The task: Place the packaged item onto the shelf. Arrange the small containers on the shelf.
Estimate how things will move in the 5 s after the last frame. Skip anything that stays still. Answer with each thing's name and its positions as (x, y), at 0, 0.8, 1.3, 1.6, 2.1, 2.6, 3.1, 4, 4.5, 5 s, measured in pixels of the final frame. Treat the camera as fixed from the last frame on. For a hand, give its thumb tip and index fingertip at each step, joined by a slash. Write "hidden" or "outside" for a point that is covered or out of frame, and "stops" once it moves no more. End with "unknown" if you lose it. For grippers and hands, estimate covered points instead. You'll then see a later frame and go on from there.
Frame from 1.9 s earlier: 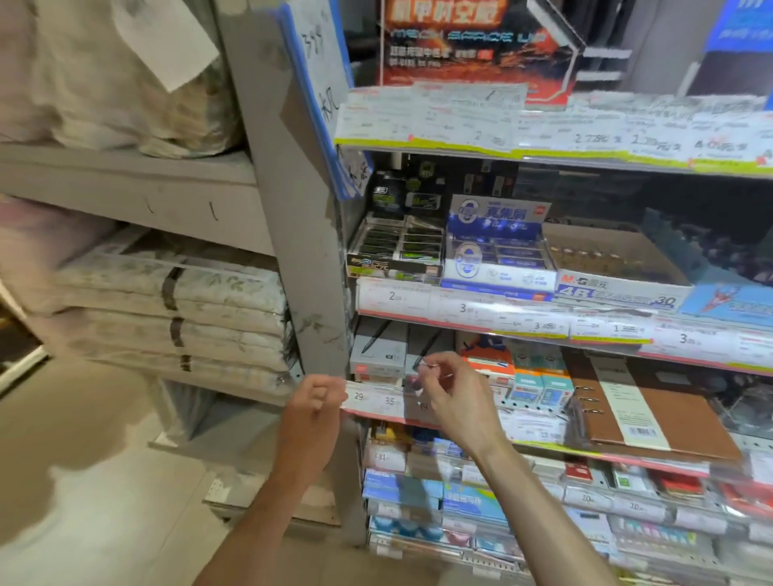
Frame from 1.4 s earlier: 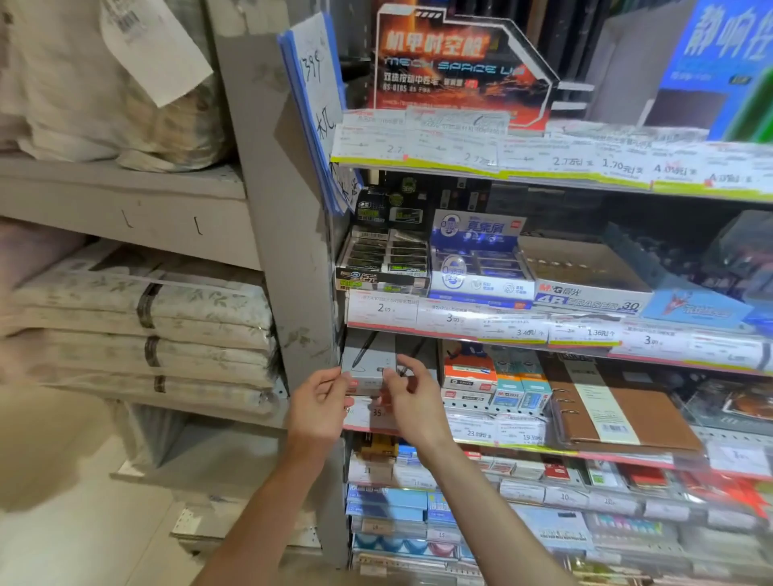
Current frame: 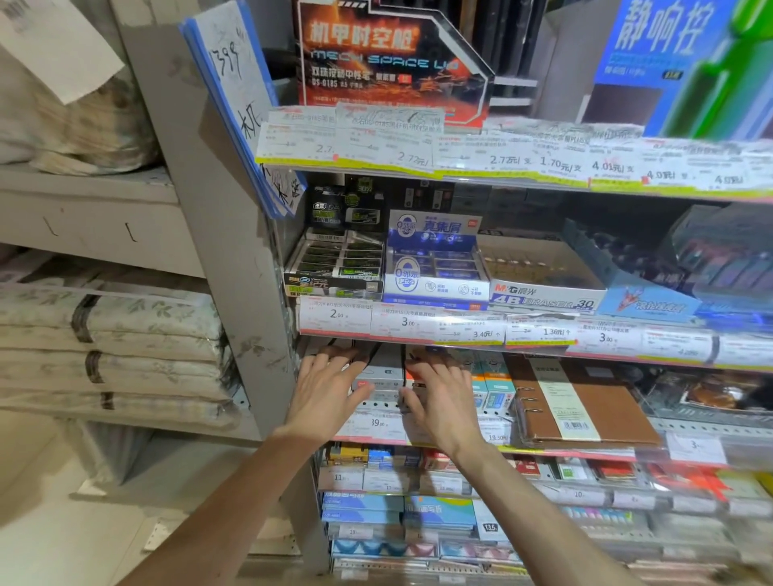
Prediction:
left hand: (372, 381)/(363, 360) (364, 386)/(359, 358) (476, 506)/(472, 472) (652, 544)/(642, 513) outside outside outside outside outside outside
right hand: (406, 391)/(410, 372) (417, 410)/(436, 379) (539, 531)/(545, 505) outside/(722, 568) outside outside outside outside outside outside

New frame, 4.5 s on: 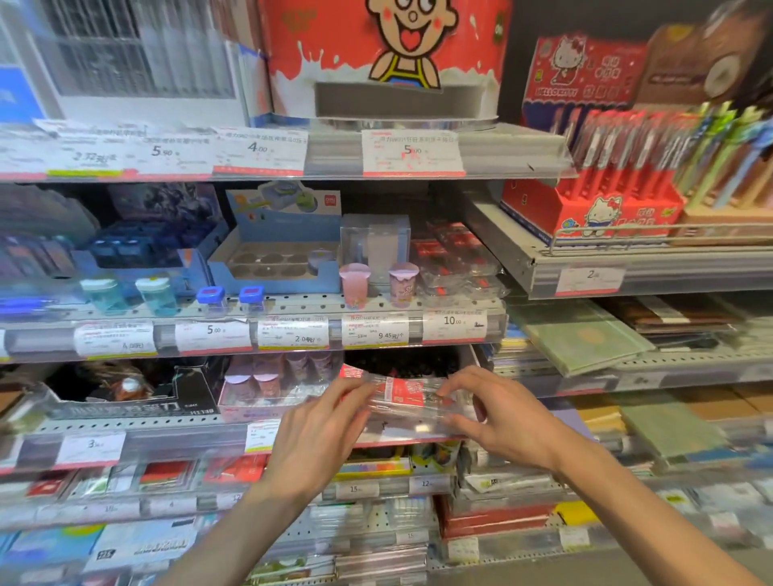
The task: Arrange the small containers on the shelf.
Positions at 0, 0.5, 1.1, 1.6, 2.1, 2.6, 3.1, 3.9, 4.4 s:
clear plastic package with red label: (402, 396) (413, 302) (463, 235) (459, 231) (465, 231) (468, 239) stops
left hand: (367, 409)/(371, 385) (363, 300)/(373, 274) (407, 258)/(389, 229) (406, 264)/(390, 233) (397, 263)/(388, 235) (344, 392)/(346, 368) (376, 423)/(378, 387) (375, 430)/(383, 401) (358, 402)/(371, 369)
right hand: (445, 415)/(437, 391) (457, 341)/(445, 299) (475, 264)/(489, 249) (471, 263)/(467, 255) (466, 262)/(466, 238) (466, 393)/(465, 380) (438, 407)/(431, 382) (434, 416)/(430, 384) (440, 417)/(436, 377)

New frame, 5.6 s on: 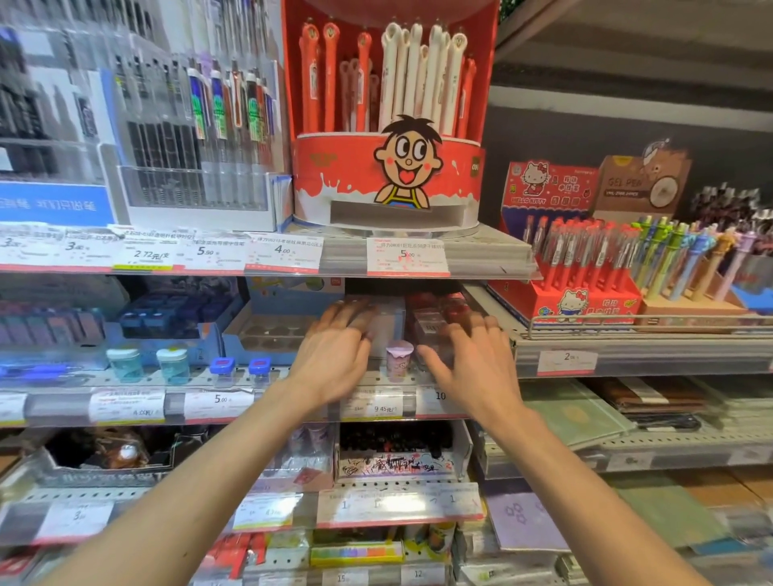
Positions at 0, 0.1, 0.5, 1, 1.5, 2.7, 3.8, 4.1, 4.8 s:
small pink cup with pink lid: (354, 359) (354, 359) (354, 359) (354, 359) (354, 359) (354, 359) (284, 375) (254, 469) (285, 455)
left hand: (366, 336)/(372, 311) (366, 337)/(372, 311) (365, 337)/(374, 311) (367, 332)/(365, 303) (311, 420)/(307, 396) (212, 412)/(206, 392) (222, 414)/(208, 394) stops
right hand: (425, 346)/(448, 332) (427, 343)/(441, 329) (425, 344)/(433, 332) (431, 341)/(444, 319) (417, 426)/(420, 410) (292, 399)/(299, 385) (273, 374)/(286, 362) (246, 475)/(251, 457) (281, 452)/(288, 440)

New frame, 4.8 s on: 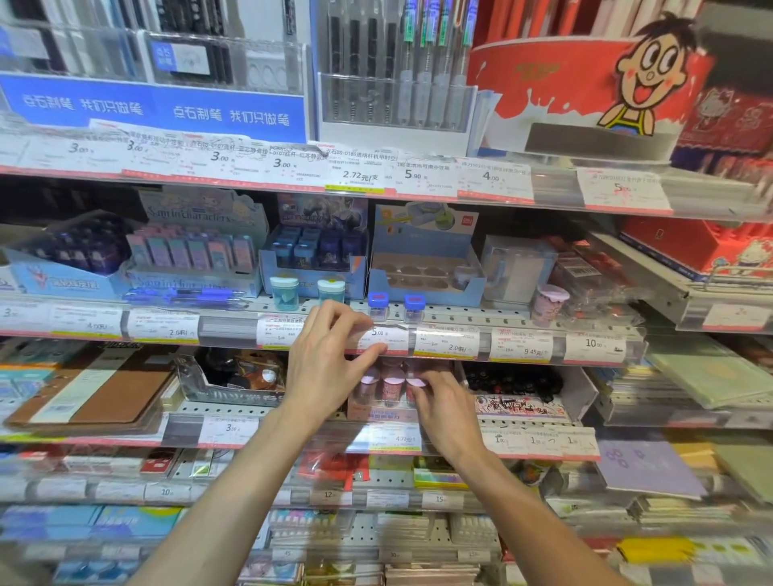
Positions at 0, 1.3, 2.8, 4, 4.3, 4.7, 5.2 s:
small patterned pink cup with lilac lid: (548, 304) (544, 305) (448, 386) (438, 386) stops
small teal cup with yellow-marked lid: (331, 291) (331, 291) (331, 291) (331, 291) (331, 291) (331, 294) (349, 276)
left hand: (382, 345)/(367, 326) (387, 344)/(368, 328) (389, 344)/(366, 327) (372, 342)/(361, 328) (334, 336)/(316, 323) (326, 332)/(307, 307) (326, 330)/(307, 307)
right hand: (416, 386)/(417, 375) (546, 300)/(559, 286) (442, 383)/(446, 387) (438, 384)/(436, 381) (407, 315)/(406, 314) (323, 288)/(329, 266) (342, 275)/(347, 250)

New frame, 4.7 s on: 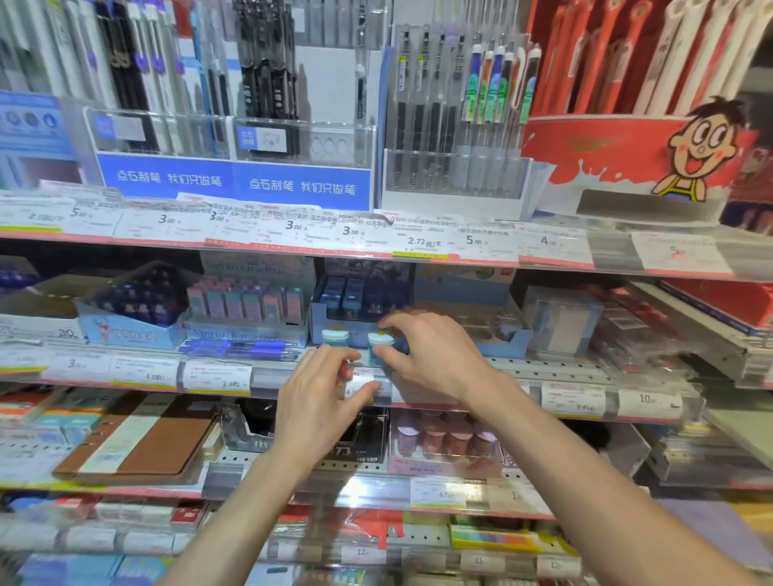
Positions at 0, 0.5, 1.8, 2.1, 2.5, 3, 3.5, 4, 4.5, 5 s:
small teal cup with yellow-marked lid: (380, 347) (400, 331) (454, 325) stops
small teal cup with pale lid: (336, 340) (336, 340) (336, 340) (336, 340) (335, 343) (344, 339) (395, 352) (400, 340) (400, 336) (409, 325)
left hand: (377, 386)/(358, 361) (377, 384)/(358, 360) (375, 386)/(360, 363) (347, 380)/(330, 357) (334, 377)/(314, 357) (333, 377)/(315, 357) (390, 372)/(368, 350) (407, 344)/(386, 342) (406, 330)/(384, 333) (399, 311)/(400, 316)
right hand: (375, 343)/(378, 319) (395, 331)/(398, 305) (469, 326)/(461, 324) (431, 314)/(428, 316) (336, 335)/(331, 319) (344, 332)/(338, 314) (441, 316)/(429, 307) (424, 331)/(422, 338) (439, 328)/(407, 316) (399, 333)/(401, 310)

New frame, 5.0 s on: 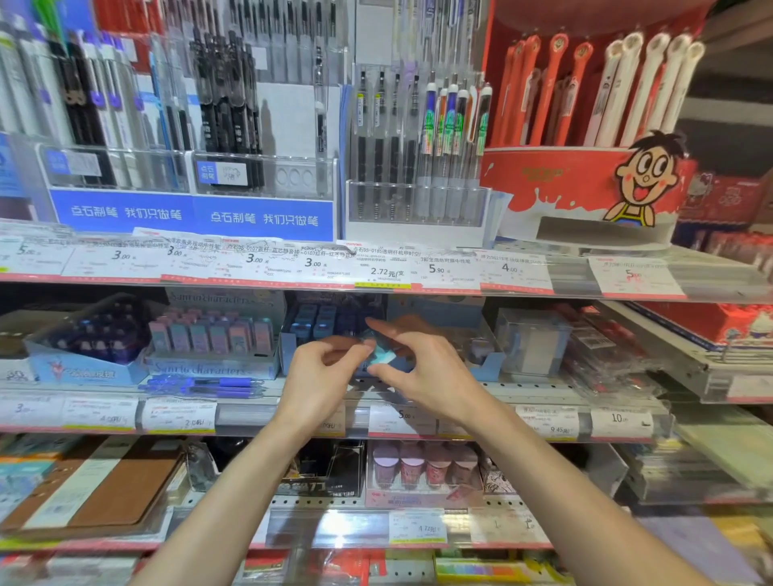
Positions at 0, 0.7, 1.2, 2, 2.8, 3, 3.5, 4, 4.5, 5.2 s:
small teal cup with pale lid: (379, 353) (468, 335) (458, 348) (457, 351) (457, 351) (457, 351) (457, 351) hidden hidden hidden
small clear container with blue lid: (404, 383) (404, 383) (404, 383) (404, 383) (366, 327) (349, 324) (345, 330) (366, 334) (366, 334) hidden
small clear container with blue lid: (435, 382) (435, 382) (435, 382) (435, 382) hidden hidden hidden hidden (437, 382) (353, 321)
left hand: (369, 340)/(370, 345) (384, 394)/(369, 385) (384, 394)/(370, 382) (369, 398)/(355, 389) (331, 400)/(314, 394) (330, 400)/(313, 393) (331, 398)/(315, 390) (330, 399)/(314, 392) (336, 398)/(314, 395) (338, 396)/(316, 395)
right hand: (368, 363)/(371, 338) (474, 340)/(463, 312) (467, 343)/(451, 335) (446, 352)/(438, 341) (369, 331)/(365, 314) (349, 326)/(343, 315) (343, 330)/(340, 325) (374, 332)/(360, 319) (428, 373)/(426, 361) (355, 318)/(350, 307)

